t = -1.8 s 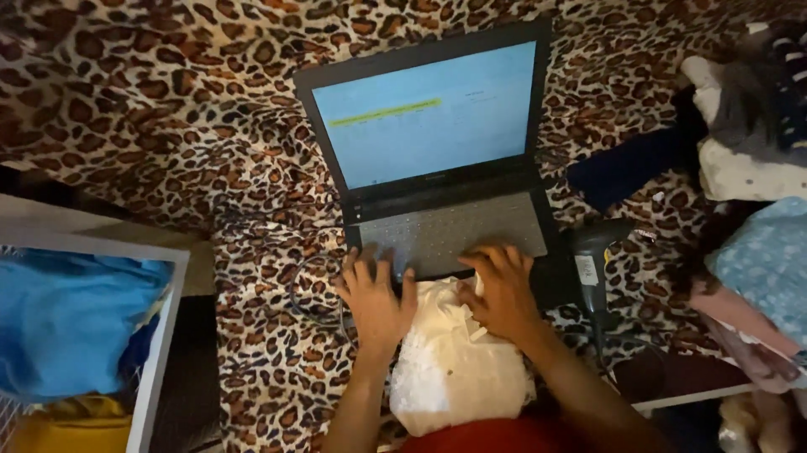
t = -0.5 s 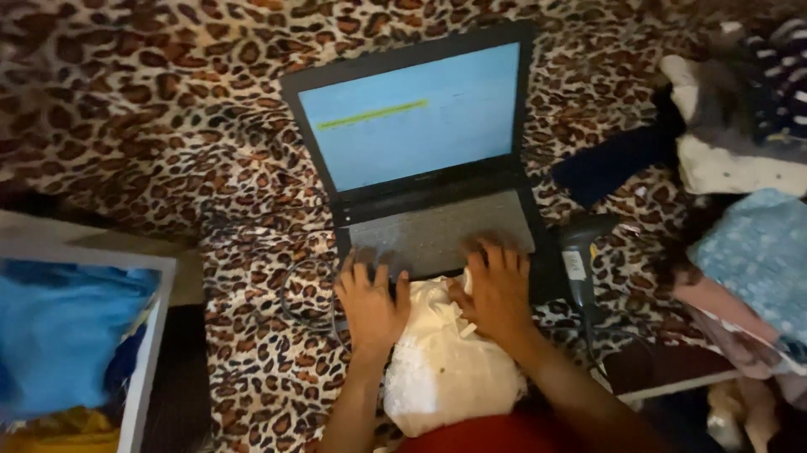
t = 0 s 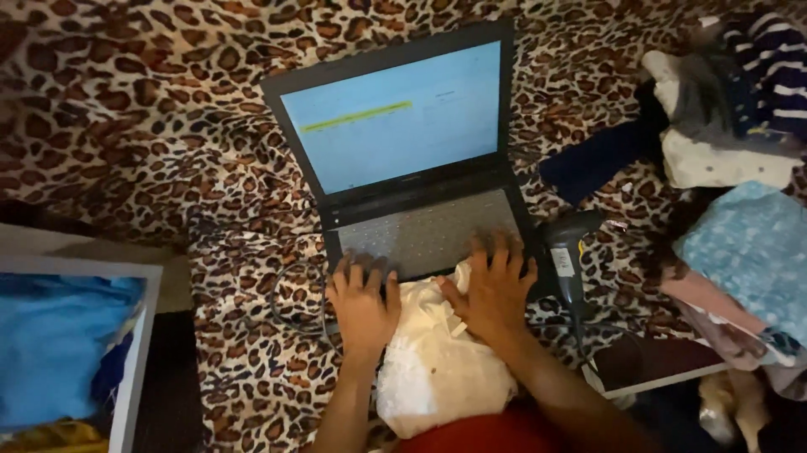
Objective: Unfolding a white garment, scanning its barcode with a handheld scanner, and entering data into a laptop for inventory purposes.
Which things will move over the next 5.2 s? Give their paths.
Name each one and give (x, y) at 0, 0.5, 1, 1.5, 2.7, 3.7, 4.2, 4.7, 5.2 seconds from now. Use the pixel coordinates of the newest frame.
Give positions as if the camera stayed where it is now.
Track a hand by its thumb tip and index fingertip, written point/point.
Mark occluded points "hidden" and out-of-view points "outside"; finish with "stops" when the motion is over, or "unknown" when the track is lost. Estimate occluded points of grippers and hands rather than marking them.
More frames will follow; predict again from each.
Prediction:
left hand: (395, 275)/(385, 272) (393, 272)/(384, 270) (390, 273)/(380, 271) (390, 273)/(377, 274) (392, 271)/(380, 278) (393, 274)/(381, 280) (392, 272)/(380, 278) (394, 274)/(381, 275) (392, 272)/(374, 255)
right hand: (440, 281)/(475, 237) (445, 283)/(461, 252) (415, 285)/(423, 262) (443, 283)/(454, 252) (461, 269)/(492, 234) (441, 286)/(459, 246) (446, 281)/(470, 236) (450, 278)/(485, 236) (449, 278)/(486, 238)

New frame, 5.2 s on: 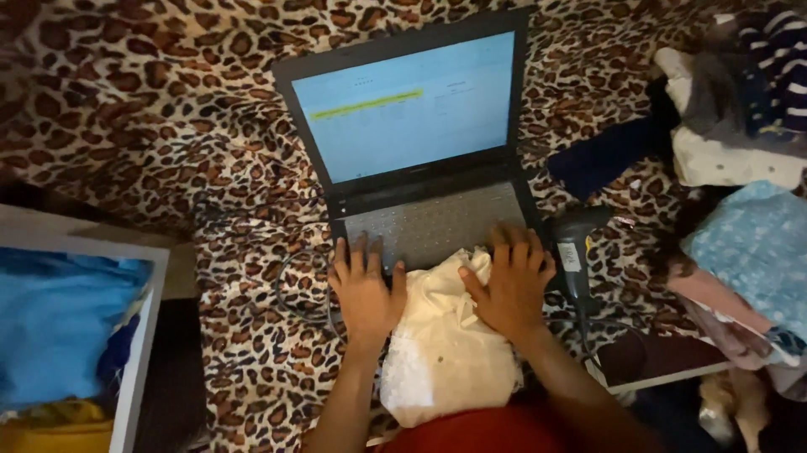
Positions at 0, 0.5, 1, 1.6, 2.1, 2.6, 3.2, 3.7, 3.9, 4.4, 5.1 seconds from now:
left hand: (399, 262)/(382, 244) (410, 264)/(376, 226) (402, 264)/(390, 267) (400, 263)/(390, 264) (400, 263)/(389, 265) (400, 263)/(389, 266) (398, 263)/(389, 265) (398, 262)/(389, 265) (398, 263)/(387, 264) stops
right hand: (456, 269)/(494, 231) (456, 272)/(486, 238) (470, 267)/(498, 240) (477, 269)/(501, 247) (476, 270)/(505, 246) (477, 269)/(502, 245) (478, 272)/(506, 234) (477, 271)/(503, 234) (475, 272)/(501, 249) (477, 269)/(501, 247) (477, 268)/(504, 236)

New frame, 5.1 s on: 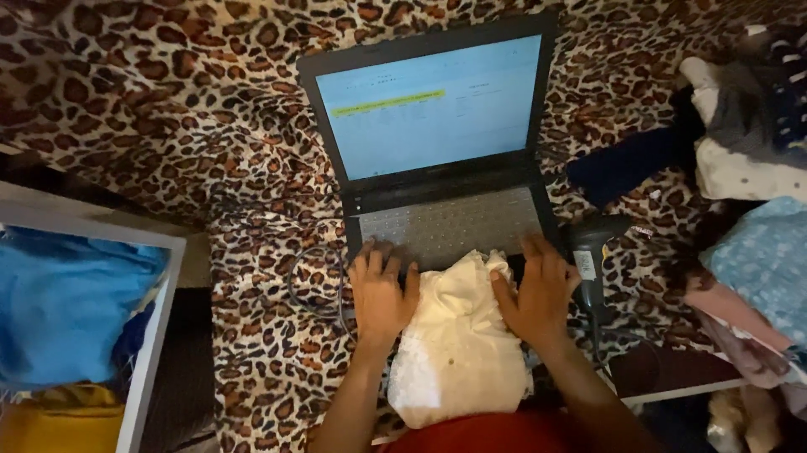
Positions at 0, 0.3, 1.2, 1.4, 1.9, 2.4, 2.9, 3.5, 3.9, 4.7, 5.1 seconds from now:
white garment: (459, 344) (459, 344) (459, 344) (459, 344) (459, 344) (459, 344) (459, 344) (457, 355) (458, 359) (457, 369) (457, 369)
left hand: (413, 263)/(402, 258) (413, 262)/(402, 263) (419, 260)/(403, 265) (420, 260)/(404, 264) (418, 260)/(404, 261) (418, 260)/(402, 264) (417, 262)/(403, 269) (430, 273)/(406, 261) (442, 289)/(414, 253) (458, 318)/(428, 258) (458, 323)/(430, 260)
right hand: (492, 272)/(521, 240) (494, 272)/(520, 240) (490, 274)/(516, 239) (486, 274)/(517, 238) (495, 272)/(529, 236) (499, 271)/(528, 232) (494, 290)/(515, 249) (466, 289)/(465, 267) (475, 307)/(469, 290) (472, 317)/(478, 315) (474, 326)/(472, 311)

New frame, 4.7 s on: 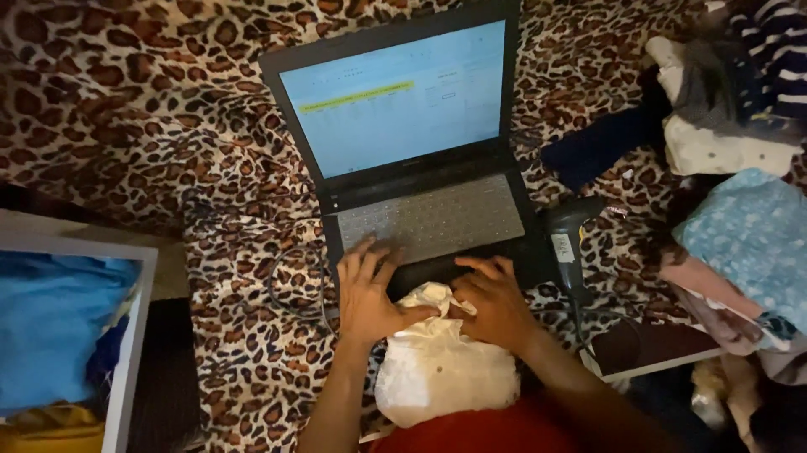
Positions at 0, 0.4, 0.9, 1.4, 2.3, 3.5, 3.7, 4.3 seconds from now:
left hand: (441, 310)/(407, 252) (441, 314)/(409, 253) (445, 330)/(420, 276) (456, 329)/(446, 303) (415, 285)/(394, 273) (408, 276)/(388, 268) (405, 276)/(386, 267) (407, 273)/(388, 262)
right hand: (456, 308)/(461, 305) (458, 316)/(456, 302) (447, 313)/(454, 305) (447, 317)/(458, 312) (454, 319)/(444, 298) (432, 307)/(433, 272) (432, 306)/(434, 273) (432, 308)/(439, 282)

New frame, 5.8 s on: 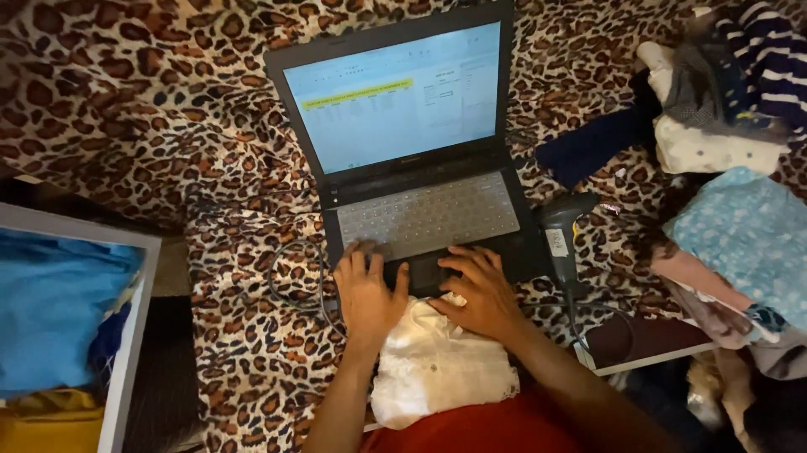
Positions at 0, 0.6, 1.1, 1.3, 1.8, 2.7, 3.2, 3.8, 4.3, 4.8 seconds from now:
right hand: (429, 299)/(443, 291) (429, 299)/(428, 271) (429, 299)/(435, 273) (430, 298)/(435, 271) (429, 299)/(432, 265) (429, 298)/(431, 267) (427, 299)/(433, 259) (428, 298)/(434, 270) stops

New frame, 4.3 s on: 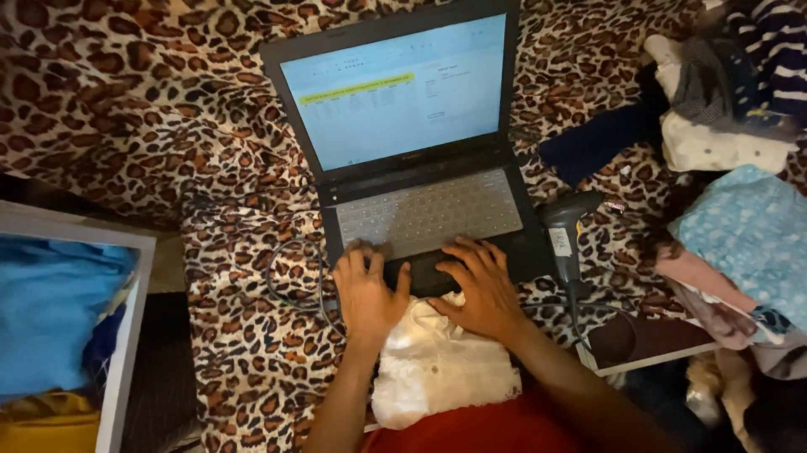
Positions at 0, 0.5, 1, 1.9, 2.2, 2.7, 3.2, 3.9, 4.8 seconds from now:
white garment: (441, 362) (441, 362) (441, 362) (441, 348) (441, 346) (447, 343) (431, 255) (426, 257) (423, 258)
left hand: (405, 265)/(384, 267) (406, 264)/(385, 265) (406, 265)/(384, 264) (427, 373)/(387, 330) (430, 375)/(390, 335) (413, 395)/(388, 353) (433, 285)/(381, 241) (406, 259)/(366, 229) (418, 256)/(349, 217)
right hand: (430, 298)/(437, 269) (430, 298)/(436, 268) (428, 297)/(425, 267) (454, 372)/(469, 320) (457, 370)/(479, 326) (465, 364)/(476, 303) (466, 254)/(481, 220) (464, 255)/(496, 211) (448, 262)/(478, 220)

